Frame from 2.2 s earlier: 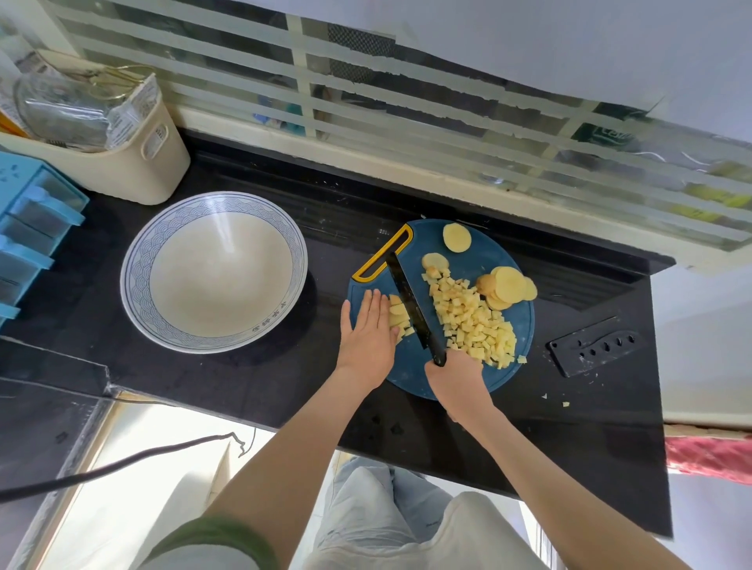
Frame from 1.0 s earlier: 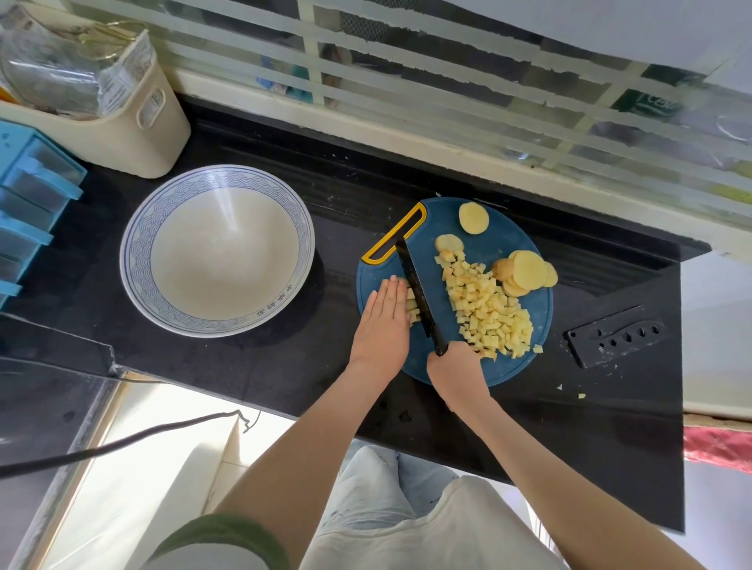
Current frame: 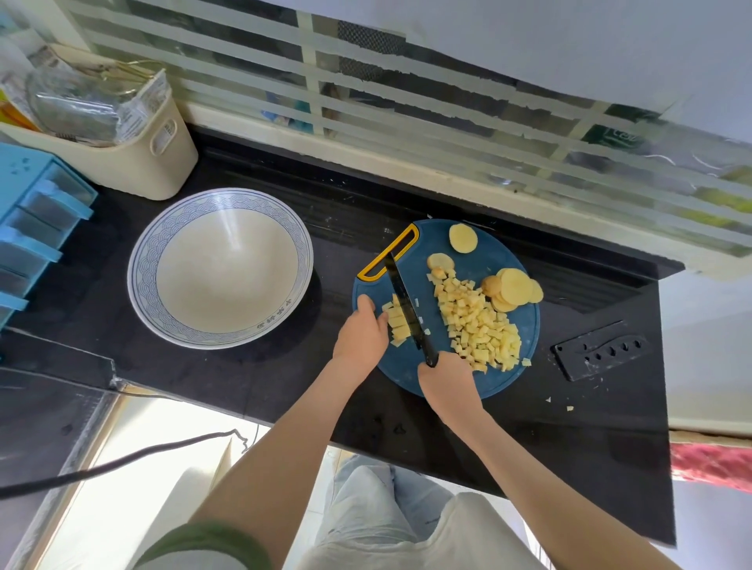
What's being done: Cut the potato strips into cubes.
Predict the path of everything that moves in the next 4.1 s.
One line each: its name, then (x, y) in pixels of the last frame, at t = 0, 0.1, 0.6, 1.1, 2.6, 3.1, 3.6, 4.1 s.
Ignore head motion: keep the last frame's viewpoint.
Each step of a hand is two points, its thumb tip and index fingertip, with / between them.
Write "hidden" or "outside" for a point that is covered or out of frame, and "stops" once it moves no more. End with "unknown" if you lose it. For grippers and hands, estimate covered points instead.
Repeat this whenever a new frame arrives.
black kitchen knife: (411, 313) (412, 312) (407, 312) (403, 306) (411, 310) (428, 304) (417, 313) (429, 307)
left hand: (384, 308)/(374, 309) (385, 309)/(375, 305) (384, 313)/(383, 309) (410, 340)/(391, 312) (402, 333)/(391, 306) (403, 333)/(398, 299) (402, 335)/(398, 311) (408, 338)/(397, 308)
right hand: (428, 362)/(428, 372) (428, 363)/(429, 371) (425, 360)/(429, 365) (422, 351)/(429, 356) (443, 353)/(449, 365) (456, 348)/(462, 361) (451, 352)/(459, 363) (457, 350)/(463, 364)

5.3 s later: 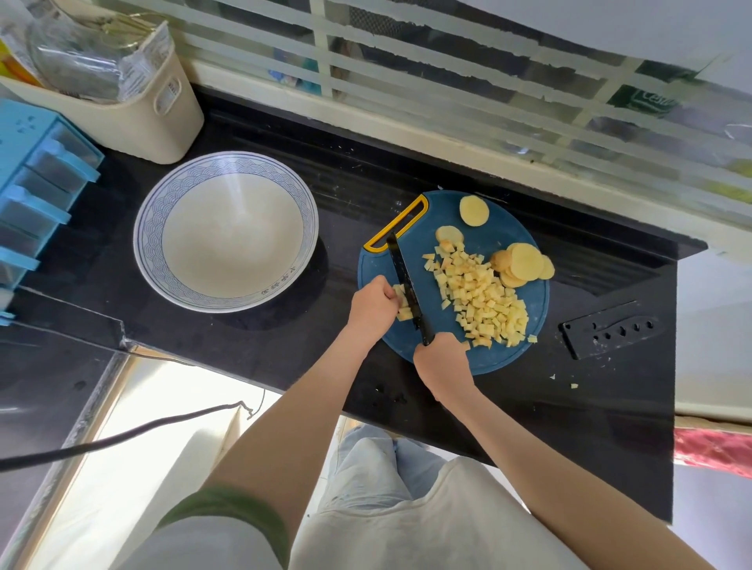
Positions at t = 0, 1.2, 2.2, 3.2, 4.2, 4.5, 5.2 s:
black kitchen knife: (410, 294) (404, 298) (460, 279) (484, 321) (503, 317) (511, 320) (513, 333)
bunch of potato strips: (402, 302) (404, 302) (424, 315) (424, 315) (424, 315) (424, 315) hidden
left hand: (394, 296)/(392, 298) (392, 310)/(388, 311) (423, 260)/(418, 265) (478, 276)/(455, 248) (463, 266)/(441, 244) (499, 282)/(480, 241) (505, 299)/(477, 250)
right hand: (423, 343)/(427, 351) (421, 346)/(422, 355) (487, 307)/(496, 310) (516, 334)/(525, 334) (546, 341)/(553, 335) (547, 339)/(557, 334) (543, 358)/(558, 351)

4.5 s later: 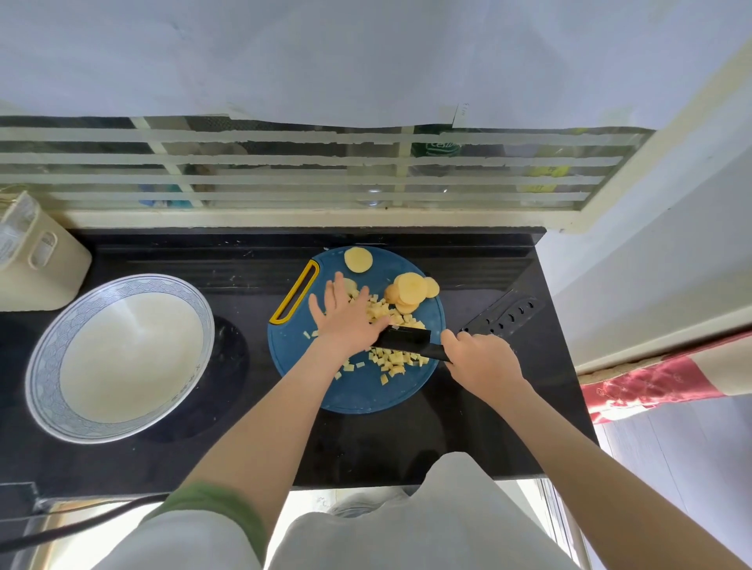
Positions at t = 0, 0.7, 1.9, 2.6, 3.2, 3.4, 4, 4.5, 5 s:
black kitchen knife: (409, 342) (413, 353) (400, 313) (374, 318) (378, 299) (392, 284) (415, 282) (369, 303) (330, 363)
small potato slice: (350, 287) (350, 287) (350, 287) (350, 287) (350, 287) (350, 287) (349, 287) (310, 279) (274, 332)
left hand: (388, 314)/(366, 284) (398, 326)/(365, 293) (344, 331)/(358, 306) (333, 358)/(333, 336) (328, 342)/(330, 327) (319, 310)/(322, 299) (349, 283)/(334, 282) (303, 269)/(301, 275) (259, 334)/(266, 333)
right hand: (441, 348)/(449, 341) (444, 366)/(453, 355) (404, 350)/(423, 361) (381, 354)/(393, 364) (384, 336)/(390, 345) (396, 321)/(403, 332) (425, 319)/(429, 332) (375, 338)/(379, 346) (353, 396)/(364, 403)

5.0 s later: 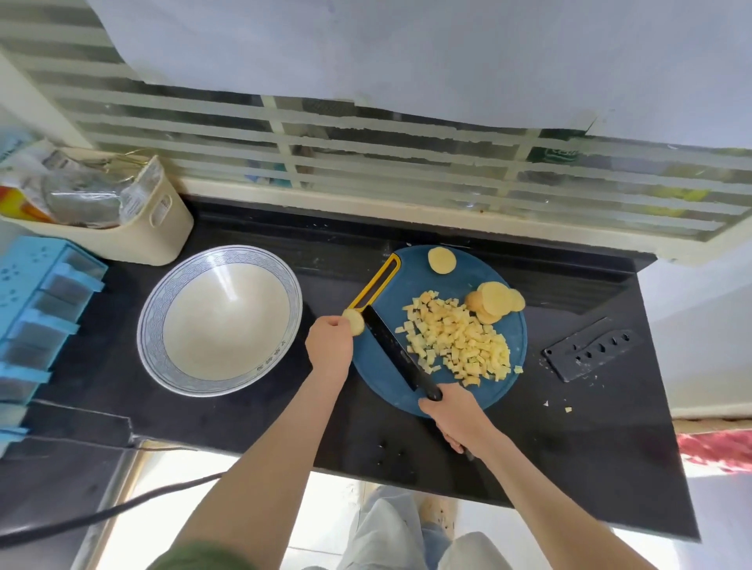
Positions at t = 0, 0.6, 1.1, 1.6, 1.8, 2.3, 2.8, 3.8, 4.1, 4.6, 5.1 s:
black kitchen knife: (405, 362) (436, 339) (407, 345) (402, 340) (400, 334) (394, 342) (391, 341) (425, 323) (429, 325) (414, 342) (411, 342)
small potato slice: (353, 321) (381, 353) (392, 351) (392, 352) (393, 351) (394, 350) (395, 349) hidden hidden (389, 346) (391, 346)
left hand: (339, 320)/(343, 320) (372, 352)/(371, 361) (380, 357)/(377, 362) (384, 362)/(378, 362) (386, 363)/(380, 364) (386, 366)/(378, 364) (386, 365)/(375, 358) (412, 341)/(382, 328) (406, 338)/(397, 322) (388, 354)/(373, 330) (392, 354)/(382, 334)
right hand: (424, 400)/(436, 409) (450, 378)/(452, 389) (423, 388)/(426, 399) (419, 382)/(424, 387) (415, 376)/(417, 385) (415, 385)/(419, 391) (411, 383)/(411, 391) (443, 367)/(446, 378) (443, 369)/(452, 382) (431, 382)/(435, 394) (429, 383)/(431, 397)

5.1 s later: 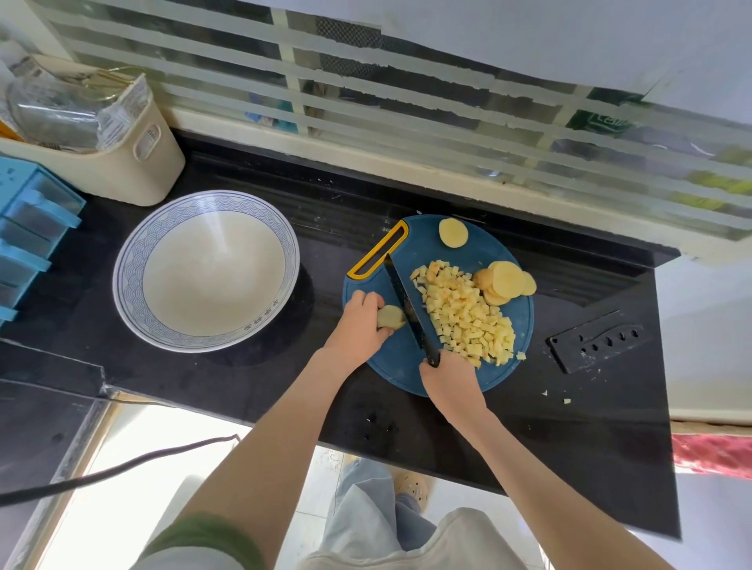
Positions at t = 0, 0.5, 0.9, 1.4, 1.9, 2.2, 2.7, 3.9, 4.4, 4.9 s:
black kitchen knife: (412, 315) (402, 314) (398, 299) (394, 311) (390, 304) (388, 308) (388, 292) (488, 262) (493, 247) (496, 248)
small potato slice: (390, 317) (392, 317) (391, 318) (393, 318) (393, 318) (393, 317) (392, 319) (411, 315) (411, 315) hidden
left hand: (391, 327)/(381, 304) (393, 320)/(384, 303) (388, 320)/(383, 304) (379, 315)/(374, 311) (366, 310)/(367, 310) (365, 311)/(368, 310) (370, 321)/(371, 312) (390, 303)/(382, 296) (436, 240)/(430, 218) (448, 241)/(441, 229)
right hand: (427, 360)/(427, 375) (417, 361)/(418, 371) (409, 346)/(413, 355) (407, 358)/(411, 367) (403, 353)/(404, 364) (405, 354)/(404, 364) (399, 339)/(399, 351) (493, 317)/(499, 328) (498, 295)/(505, 308) (498, 291)/(502, 301)

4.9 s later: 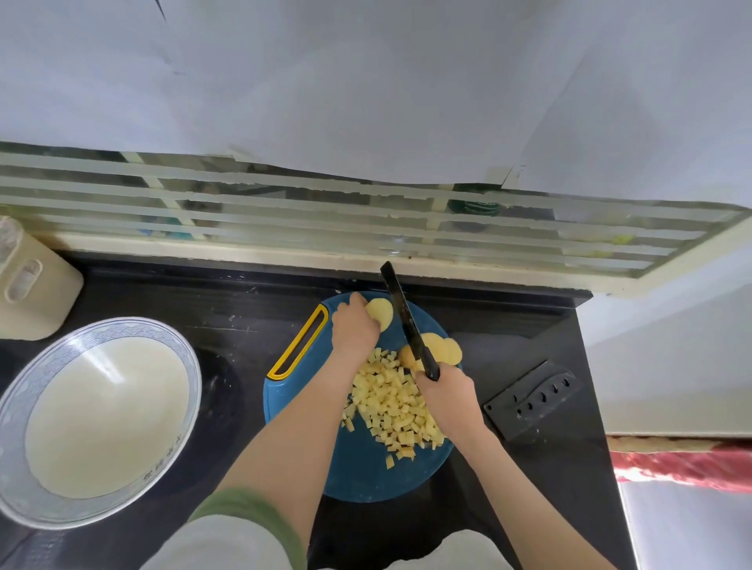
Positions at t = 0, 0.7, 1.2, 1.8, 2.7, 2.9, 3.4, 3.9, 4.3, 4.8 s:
black kitchen knife: (410, 327) (321, 412) (347, 404) (326, 416) (325, 414) (314, 414) (312, 410) (308, 417) (305, 411) (301, 412)
round potato slice: (378, 314) (257, 368) (290, 406) (307, 426) (308, 423) (308, 424) (310, 422) (311, 421) (311, 421) (306, 427)
left hand: (369, 319)/(362, 306) (257, 357)/(253, 371) (290, 403)/(281, 410) (297, 418)/(286, 416) (297, 414)/(297, 425) (296, 416)/(295, 425) (298, 416)/(296, 423) (294, 419)/(297, 426) (295, 422)/(299, 426) (290, 419)/(290, 436)
right hand: (419, 371)/(423, 384) (339, 461)/(347, 473) (372, 453)/(372, 472) (341, 463)/(342, 482) (334, 469)/(334, 480) (329, 468)/(330, 477) (328, 463)/(333, 470) (323, 472)/(328, 477) (322, 464)/(326, 470) (318, 469)/(319, 480)

